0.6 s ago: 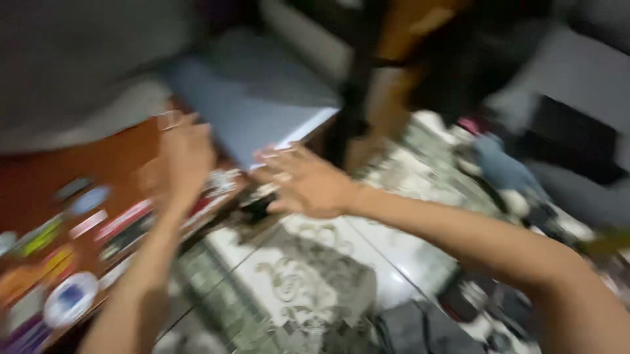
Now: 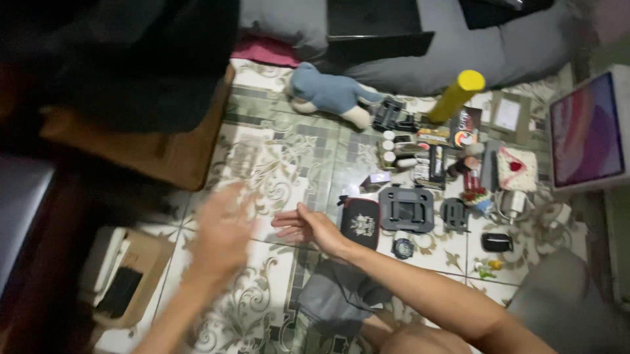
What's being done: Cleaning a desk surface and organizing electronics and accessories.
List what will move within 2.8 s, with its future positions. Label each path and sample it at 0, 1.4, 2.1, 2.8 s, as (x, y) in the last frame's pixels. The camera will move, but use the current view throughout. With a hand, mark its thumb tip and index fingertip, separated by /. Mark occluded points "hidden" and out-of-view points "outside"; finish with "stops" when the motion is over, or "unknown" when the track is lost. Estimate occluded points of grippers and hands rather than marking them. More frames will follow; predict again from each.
small pale green packet: (411, 148) (411, 148) (409, 161) (419, 196)
left hand: (252, 223)/(249, 193) (270, 190)/(276, 186) (349, 283)/(343, 264) (366, 326)/(358, 283)
right hand: (297, 209)/(277, 222) (353, 198)/(349, 190) (421, 166)/(421, 160) (426, 198)/(433, 190)

